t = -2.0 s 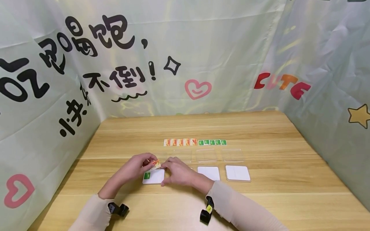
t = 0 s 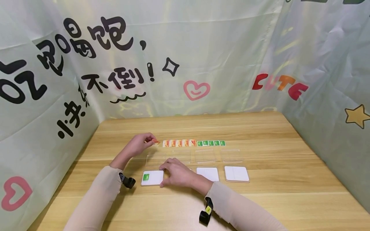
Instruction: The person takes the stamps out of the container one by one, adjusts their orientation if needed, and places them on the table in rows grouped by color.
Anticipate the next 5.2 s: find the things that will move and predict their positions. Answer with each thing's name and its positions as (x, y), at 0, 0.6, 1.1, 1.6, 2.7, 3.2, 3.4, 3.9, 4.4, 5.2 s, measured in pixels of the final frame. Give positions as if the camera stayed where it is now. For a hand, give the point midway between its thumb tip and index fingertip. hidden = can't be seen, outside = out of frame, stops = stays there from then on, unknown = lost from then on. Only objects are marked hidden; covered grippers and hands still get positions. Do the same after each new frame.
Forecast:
left hand: (158, 143) (159, 144) (160, 144) (162, 143) (163, 143) (164, 143) (163, 142) (159, 141) (154, 145) (147, 161)

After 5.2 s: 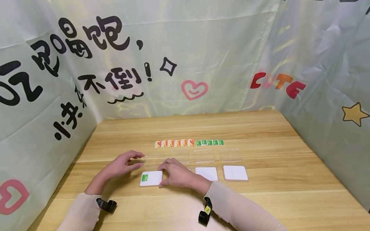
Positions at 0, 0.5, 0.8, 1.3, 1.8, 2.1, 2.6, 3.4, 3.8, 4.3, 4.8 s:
left hand: (145, 161) (142, 169) (143, 173) (143, 175) (144, 178) stops
right hand: (161, 179) (161, 179) (161, 179) (160, 177) (155, 174) (151, 175) (145, 177) (146, 177) (147, 179) stops

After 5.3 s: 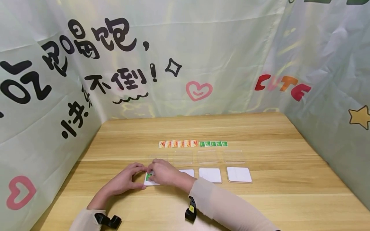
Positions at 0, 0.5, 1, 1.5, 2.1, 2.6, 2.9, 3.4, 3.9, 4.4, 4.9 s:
green and white stamp: (149, 177) (148, 177) (149, 178) (148, 179) (148, 180) (148, 179) (149, 178) (153, 172) (160, 165) (170, 159) (181, 154)
right hand: (150, 178) (152, 177) (152, 179) (148, 181) (150, 181) (151, 180) (151, 178) (154, 172) (162, 165) (171, 158) (183, 153)

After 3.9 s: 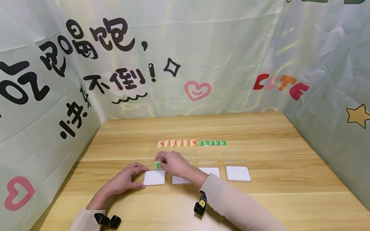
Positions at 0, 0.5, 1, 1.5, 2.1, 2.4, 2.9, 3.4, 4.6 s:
green and white stamp: (159, 165) (169, 158) (180, 154) (192, 149) (205, 140) (215, 140) (224, 140) (229, 140) (229, 142)
right hand: (161, 164) (170, 157) (182, 153) (194, 148) (208, 141) (218, 138) (228, 137) (233, 138) (234, 142)

